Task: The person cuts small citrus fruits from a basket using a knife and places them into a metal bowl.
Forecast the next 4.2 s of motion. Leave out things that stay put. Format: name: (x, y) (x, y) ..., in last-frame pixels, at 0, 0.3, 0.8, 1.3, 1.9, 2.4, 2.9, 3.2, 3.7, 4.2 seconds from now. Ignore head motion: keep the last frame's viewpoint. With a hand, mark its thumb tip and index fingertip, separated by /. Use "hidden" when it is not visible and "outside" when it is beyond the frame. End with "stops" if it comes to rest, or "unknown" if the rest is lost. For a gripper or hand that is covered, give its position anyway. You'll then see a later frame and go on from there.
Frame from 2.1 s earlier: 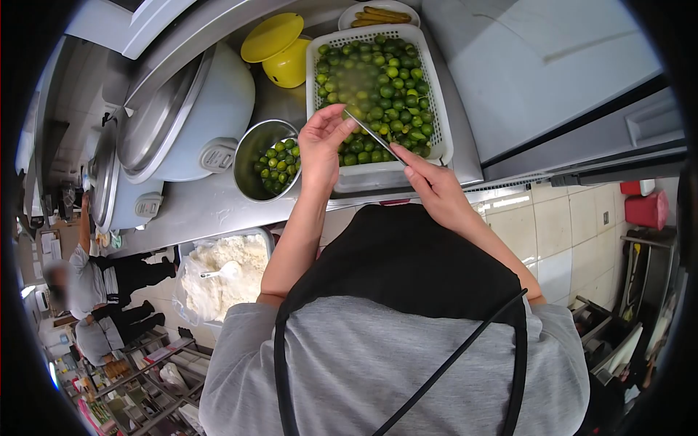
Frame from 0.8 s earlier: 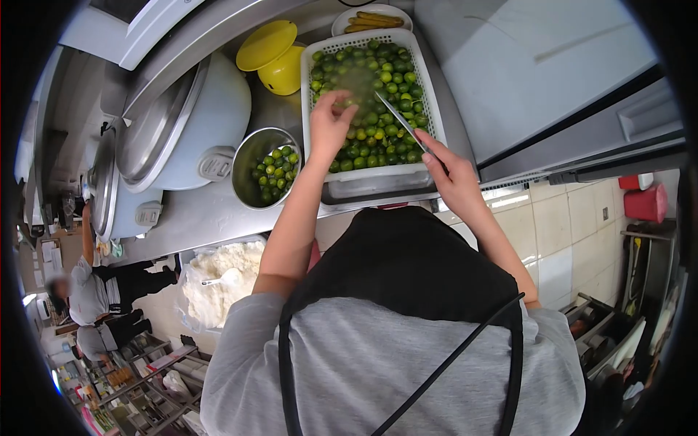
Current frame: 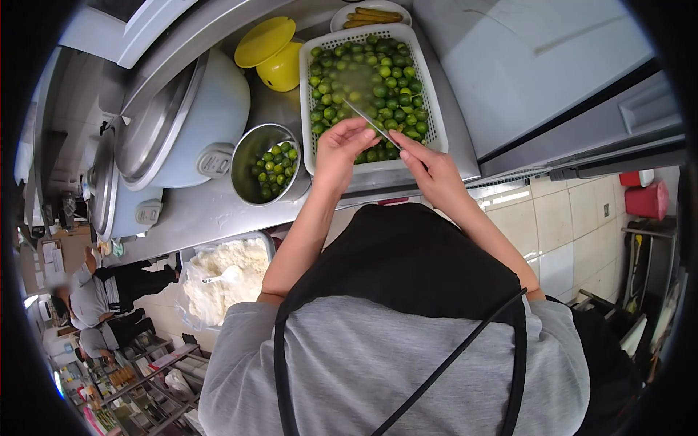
small kitchen knife: (380, 130) (409, 139) (413, 122) (385, 138) (410, 132) (406, 117) (382, 133) (400, 131) (406, 132) (393, 139)
small green lime: (369, 130) (339, 115) (348, 120) (339, 125) (267, 144) hidden hidden hidden hidden hidden
small green lime: hidden (357, 111) (369, 111) (358, 117) (283, 138) hidden hidden hidden hidden hidden
small green lime: hidden hidden hidden hidden hidden (360, 95) (360, 121) (367, 123) stops
left hand: (368, 132)/(367, 122) (355, 109)/(355, 105) (363, 114)/(365, 100) (359, 123)/(356, 109) (284, 140)/(279, 131) (363, 103)/(358, 90) (355, 121)/(355, 110) (362, 128)/(361, 115) stops
right hand: (405, 155)/(396, 135) (428, 162)/(422, 143) (431, 154)/(425, 134) (409, 164)/(401, 141) (432, 159)/(425, 138) (423, 147)/(418, 125) (407, 161)/(398, 143) (413, 156)/(406, 143) (422, 159)/(415, 142) (418, 166)/(409, 149)

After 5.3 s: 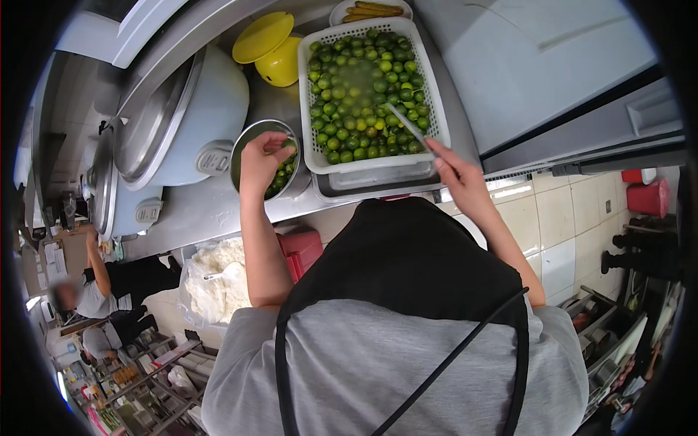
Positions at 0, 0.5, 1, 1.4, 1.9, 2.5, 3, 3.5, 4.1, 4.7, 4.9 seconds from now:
small kitchen knife: (417, 133) (407, 124) (390, 137) (402, 121) (393, 127) (405, 128) (398, 133) (391, 133) (393, 132) (415, 125) (415, 123)
small green lime: hidden hidden (358, 114) (394, 132) (383, 126) hidden hidden hidden hidden hidden hidden
small green lime: hidden hidden hidden hidden hidden hidden (361, 114) (370, 123) (373, 121) hidden hidden
left hand: (294, 148)/(287, 138) (358, 149)/(354, 137) (360, 118)/(358, 102) (397, 146)/(393, 127) (383, 131)/(379, 115) (337, 131)/(335, 118) (359, 123)/(358, 105) (375, 130)/(373, 117) (375, 127)/(370, 114) (370, 123)/(366, 110) (371, 119)/(367, 104)
right hand: (435, 163)/(428, 142) (429, 157)/(424, 133) (417, 162)/(407, 143) (418, 146)/(410, 127) (415, 152)/(407, 132) (424, 158)/(419, 135) (423, 166)/(415, 146) (417, 160)/(409, 139) (419, 159)/(410, 137) (435, 156)/(430, 138) (434, 155)/(429, 136)

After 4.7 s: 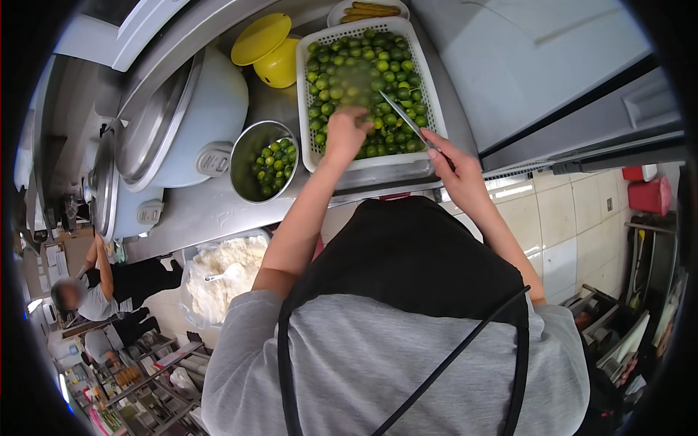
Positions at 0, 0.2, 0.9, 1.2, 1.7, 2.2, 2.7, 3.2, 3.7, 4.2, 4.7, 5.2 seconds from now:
small kitchen knife: (411, 123) (411, 122) (391, 122) (388, 134) (387, 127) (398, 118) (401, 118) (404, 113) (376, 128) (380, 132) (381, 127) (393, 123)
small green lime: (363, 120) (351, 115) (363, 135) (334, 117) hidden hidden hidden hidden hidden hidden hidden hidden
small green lime: hidden (369, 108) (387, 134) (355, 110) (365, 117) hidden hidden hidden hidden hidden hidden hidden
left hand: (368, 123)/(364, 110) (368, 118)/(364, 104) (385, 141)/(383, 124) (357, 116)/(350, 101) (357, 117)/(359, 107) (345, 144)/(355, 133) (358, 138)/(363, 132) (355, 120)/(355, 112) (348, 119)/(349, 108) (348, 113)/(345, 99) (346, 116)/(347, 106) (322, 141)/(323, 120)
right hand: (431, 154)/(426, 136) (430, 153)/(425, 134) (413, 150)/(406, 133) (415, 161)/(406, 145) (413, 150)/(404, 133) (417, 148)/(411, 115) (414, 145)/(410, 117) (421, 147)/(418, 118) (407, 156)/(395, 139) (411, 164)/(401, 141) (407, 154)/(397, 132) (420, 152)/(413, 131)

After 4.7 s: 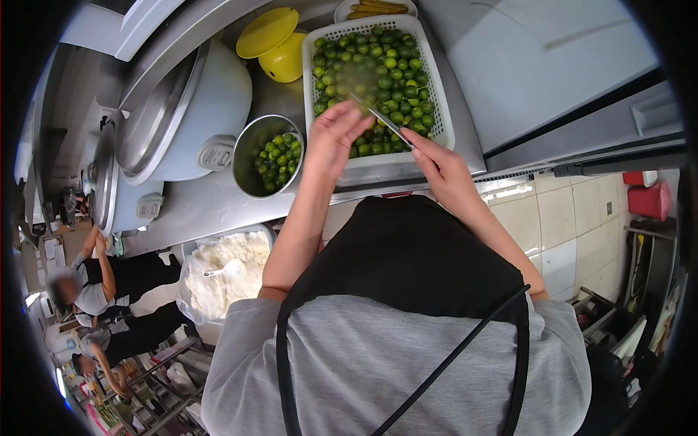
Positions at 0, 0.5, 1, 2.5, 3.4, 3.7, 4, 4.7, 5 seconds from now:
small kitchen knife: (390, 124) (402, 121) (400, 126) (405, 123) (393, 126) (410, 122) (396, 127) (411, 123) (403, 124)
small green lime: hidden hidden hidden hidden (362, 108) (371, 105) (363, 103) (267, 134) hidden
left hand: (356, 112)/(356, 102) (328, 136)/(330, 116) (362, 118)/(360, 98) (364, 151)/(369, 138) (355, 109)/(357, 100) (367, 110)/(367, 97) (365, 108)/(359, 95) (269, 136)/(259, 127) (342, 141)/(338, 127)
right hand: (416, 152)/(407, 129) (430, 150)/(422, 130) (426, 158)/(418, 138) (430, 148)/(423, 128) (421, 157)/(411, 136) (433, 153)/(425, 134) (425, 160)/(416, 137) (438, 154)/(430, 135) (429, 153)/(420, 133)

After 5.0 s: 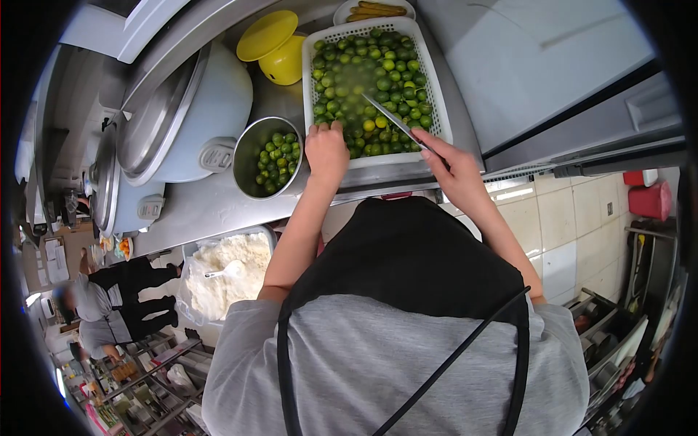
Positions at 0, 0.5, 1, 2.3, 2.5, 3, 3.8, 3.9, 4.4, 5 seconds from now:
small green lime: hidden (361, 108) (391, 124) hidden hidden hidden hidden hidden hidden hidden
small green lime: hidden hidden hidden hidden (354, 123) (372, 114) (378, 119) (360, 114) hidden hidden
left hand: (341, 142)/(337, 129) (355, 113)/(356, 96) (385, 131)/(383, 115) (343, 134)/(333, 125) (356, 129)/(347, 116) (369, 119)/(370, 106) (374, 119)/(374, 110) (347, 114)/(354, 107) (351, 132)/(348, 120) (356, 114)/(354, 97)

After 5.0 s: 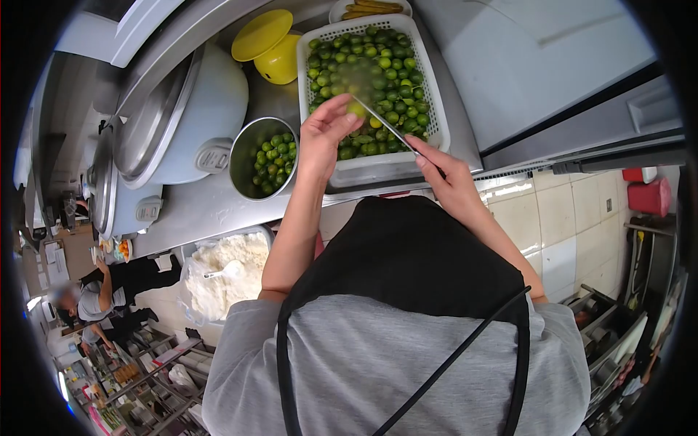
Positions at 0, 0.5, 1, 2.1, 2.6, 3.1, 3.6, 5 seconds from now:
small kitchen knife: (390, 128) (383, 125) (410, 133) (395, 125) (387, 126) (383, 134) (398, 118) (387, 126)
small yellow-green lime: (357, 110) (369, 117) (274, 140) (283, 159) stops
small green lime: hidden hidden hidden (364, 107) (358, 105) (311, 109) hidden hidden
left hand: (352, 115)/(349, 97) (367, 123)/(364, 112) (276, 145)/(270, 134) (362, 116)/(363, 98) (359, 110)/(355, 98) (299, 115)/(301, 106) (376, 148)/(367, 142) (364, 114)/(357, 100)
right hand: (419, 159)/(411, 137) (410, 154)/(401, 134) (433, 163)/(427, 143) (423, 156)/(416, 135) (415, 159)/(407, 138) (414, 161)/(405, 141) (424, 147)/(417, 125) (414, 157)/(406, 136)

